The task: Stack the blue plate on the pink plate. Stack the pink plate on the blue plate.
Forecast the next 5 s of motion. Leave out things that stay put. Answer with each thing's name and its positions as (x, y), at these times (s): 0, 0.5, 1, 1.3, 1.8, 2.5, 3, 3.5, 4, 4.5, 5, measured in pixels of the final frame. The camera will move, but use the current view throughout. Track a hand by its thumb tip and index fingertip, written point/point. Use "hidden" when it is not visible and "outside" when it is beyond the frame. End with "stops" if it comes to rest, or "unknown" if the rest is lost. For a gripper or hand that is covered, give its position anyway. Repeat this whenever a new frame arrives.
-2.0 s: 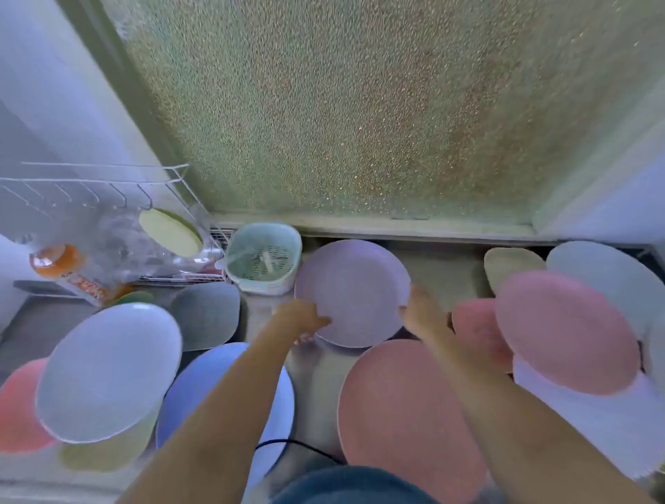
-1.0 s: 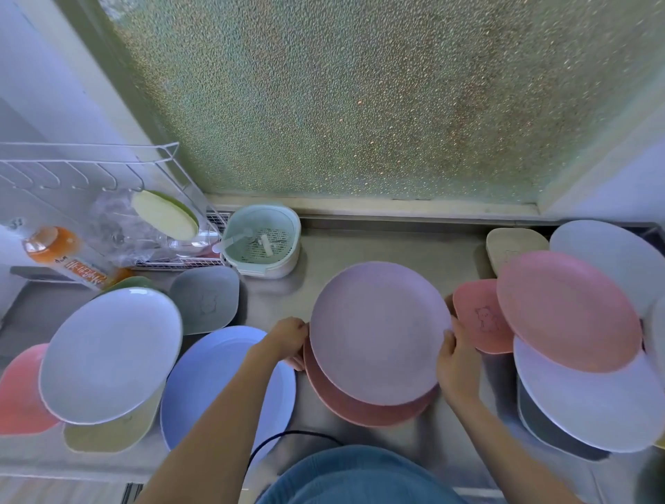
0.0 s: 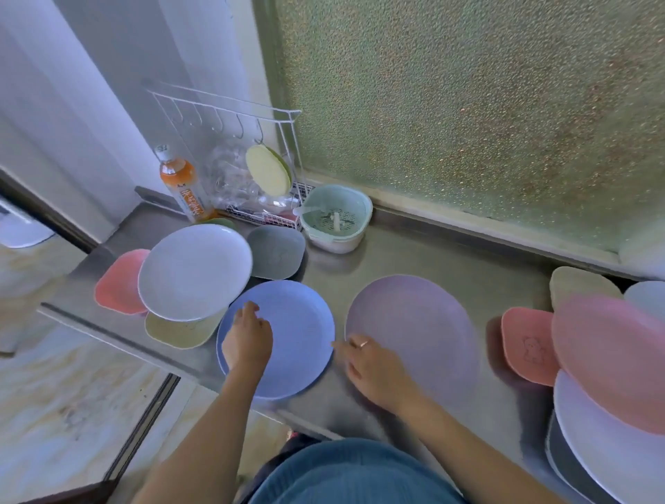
blue round plate: (276, 339) (278, 336) (363, 313) (413, 335) (411, 336) (439, 348) (439, 349) hidden hidden hidden hidden
pink round plate: (621, 362) (621, 362) (621, 362) (621, 362) (621, 362) (630, 362) (552, 334) (440, 348) stops
left hand: (253, 323)/(257, 312) (231, 362)/(228, 355) (302, 305)/(303, 329) (356, 312)/(349, 328) (354, 317)/(351, 307) (382, 331)/(374, 324) (387, 304)/(371, 303) (389, 317)/(392, 303) (389, 316)/(392, 301) (450, 319)/(454, 306) (593, 409)/(598, 405)
right hand: (351, 362)/(338, 345) (329, 385)/(319, 389) (406, 369)/(395, 368) (456, 399)/(441, 394) (450, 410)/(432, 399) (588, 414)/(584, 387) (555, 402)/(537, 384) (445, 422)/(439, 406) (454, 400)/(449, 379) (568, 448)/(567, 427) outside

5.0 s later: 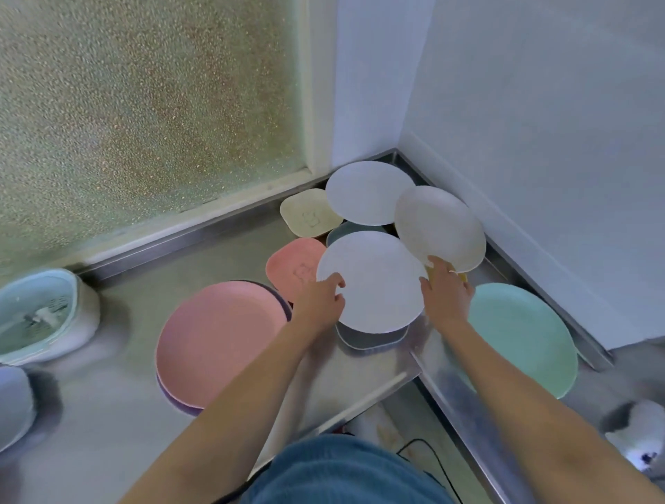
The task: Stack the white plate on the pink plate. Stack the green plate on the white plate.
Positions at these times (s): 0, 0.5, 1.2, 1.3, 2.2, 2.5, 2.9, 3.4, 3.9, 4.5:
off-white round plate: (439, 229) (433, 223) (225, 327) (220, 337) (222, 344) stops
mint green round plate: (519, 341) (519, 341) (519, 341) (519, 341) (519, 341) (519, 341) (519, 341) (519, 341) (511, 341) (443, 290)
left hand: (336, 291)/(340, 284) (333, 274)/(331, 276) (168, 343)/(171, 359) (160, 359)/(162, 372) (166, 376)/(159, 341) (176, 364)/(157, 330) (169, 370)/(156, 328) (323, 341)/(339, 322) (445, 332)/(453, 329) (399, 260)/(385, 265)
right hand: (427, 278)/(432, 259) (428, 257)/(423, 250) (277, 368)/(260, 373) (273, 382)/(255, 384) (284, 338)/(281, 326) (254, 344)/(259, 305) (253, 354)/(262, 320) (423, 361)/(437, 334) (485, 390)/(474, 373) (453, 356)/(443, 347)

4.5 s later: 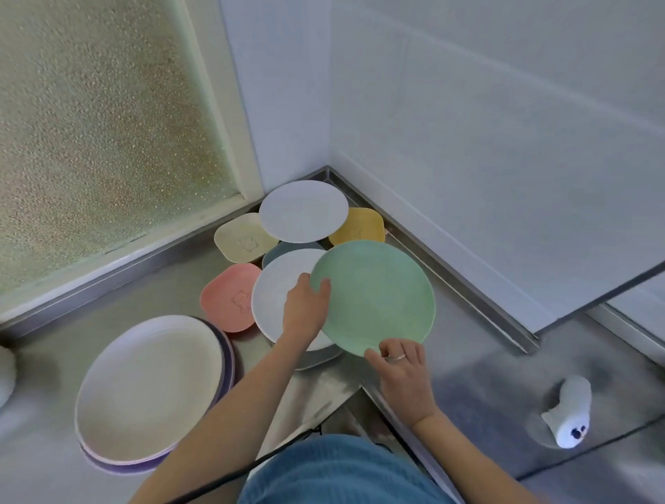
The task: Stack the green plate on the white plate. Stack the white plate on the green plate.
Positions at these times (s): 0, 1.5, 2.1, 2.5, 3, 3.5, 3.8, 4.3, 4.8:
large purple round plate: (157, 398) (159, 404) outside outside stops
mint green round plate: (372, 298) (154, 388) (31, 497) outside outside outside outside outside hidden
white round plate: outside outside outside outside outside outside outside (9, 503) outside
left hand: (324, 275)/(315, 281) (74, 425)/(78, 400) outside outside outside outside outside outside outside
right hand: (384, 362)/(372, 355) (215, 369)/(219, 332) (116, 435)/(108, 393) (65, 460)/(39, 423) outside outside outside (53, 425)/(51, 422) (69, 426)/(66, 413)

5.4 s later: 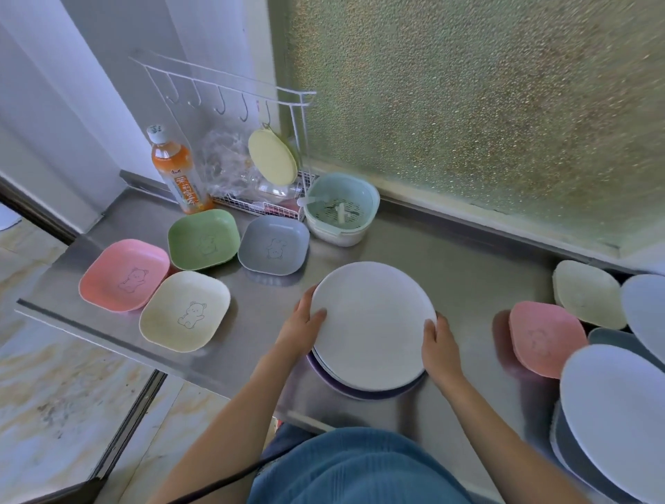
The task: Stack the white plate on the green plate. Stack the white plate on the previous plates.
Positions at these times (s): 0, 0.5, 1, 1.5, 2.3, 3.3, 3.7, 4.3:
large purple round plate: (369, 341) (450, 362) stops
white round plate: (372, 326) (455, 346) (456, 353) (456, 353) (456, 353) hidden hidden hidden
white round plate: (620, 421) (620, 421) (643, 427) (647, 426) (469, 345) (456, 349) (452, 354) (452, 354)
white round plate: (647, 315) (647, 315) (647, 315) (647, 315) (647, 315) (647, 315) (647, 315) outside
left hand: (326, 309)/(321, 286) (413, 329)/(402, 299) (418, 330)/(404, 302) (411, 333)/(398, 304) (410, 323)/(407, 304) (414, 309)/(410, 287) (441, 288)/(440, 273) (444, 283)/(441, 275)
right hand: (430, 320)/(429, 310) (516, 350)/(526, 330) (552, 410)/(575, 386) (570, 415)/(583, 391) (460, 404)/(441, 373) (538, 370)/(550, 346) (627, 343)/(650, 326) (654, 352)/(648, 323)

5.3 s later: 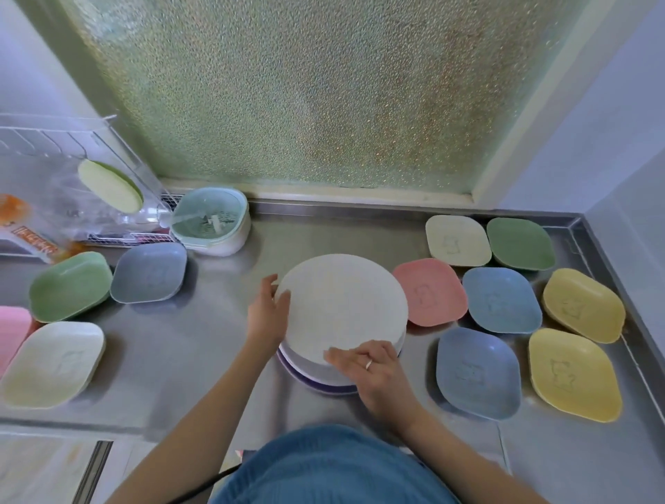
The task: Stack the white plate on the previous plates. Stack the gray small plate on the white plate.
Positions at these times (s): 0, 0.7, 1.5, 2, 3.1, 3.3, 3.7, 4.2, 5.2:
large purple round plate: (340, 336) (340, 336) (266, 341) (216, 340) stops
white round plate: (342, 310) (341, 321) (258, 326) (211, 329) stops
small gray square plate: (149, 272) (149, 272) (149, 272) (149, 272) (117, 260) (132, 266) (202, 316) (182, 324) hidden
small beige square plate: (52, 364) (52, 364) (52, 364) (52, 364) (87, 346) (86, 329) (119, 318) (127, 303) (209, 320)
left hand: (286, 291)/(277, 277) (282, 312)/(277, 285) (192, 335)/(182, 310) (102, 341)/(106, 332) (36, 379)/(39, 375) (34, 364)/(41, 353) (73, 357)/(85, 349) (83, 336)/(97, 332) (167, 302)/(179, 288)
right hand: (346, 362)/(331, 347) (391, 323)/(397, 299) (305, 330)/(319, 301) (241, 310)/(252, 275) (155, 284)/(130, 276) (173, 297)/(147, 291) (234, 347)/(219, 345) (193, 299)/(195, 287) (247, 305)/(255, 270)

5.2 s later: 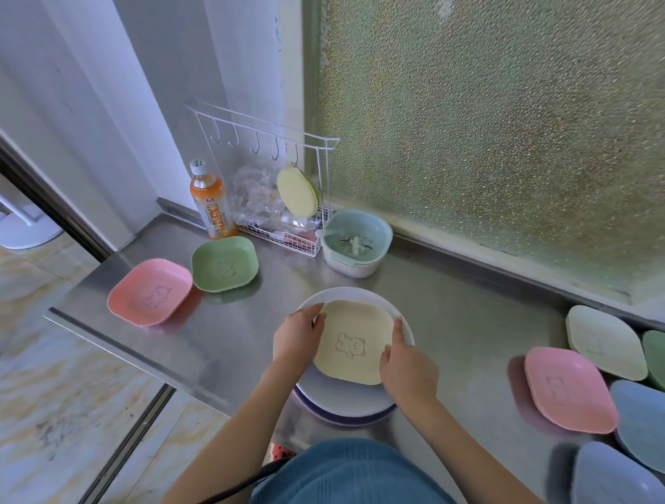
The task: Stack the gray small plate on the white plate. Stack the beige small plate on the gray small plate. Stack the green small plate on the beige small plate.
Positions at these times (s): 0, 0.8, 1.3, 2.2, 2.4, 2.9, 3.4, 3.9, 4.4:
small green square plate: (224, 264) (224, 264) (240, 275) (353, 335) (353, 334) (352, 337) (354, 344) (354, 344) hidden
small pink square plate: (150, 292) (150, 292) (166, 307) (250, 314) (252, 315) (256, 293) (307, 281) (358, 330) (352, 337)
left hand: (320, 311)/(329, 301) (175, 312)/(160, 302) (168, 334)/(168, 341) (244, 346)/(250, 340) (245, 346)/(250, 340) (246, 333)/(258, 330) (276, 315)/(284, 319) (318, 319)/(323, 290) (313, 328)/(318, 296)
right hand: (390, 340)/(404, 308) (240, 293)/(221, 262) (254, 296)/(241, 297) (366, 377)/(343, 367) (358, 381)/(340, 371) (372, 340)/(372, 310) (364, 298)/(365, 282) (397, 319)/(405, 299) (395, 327)/(398, 301)

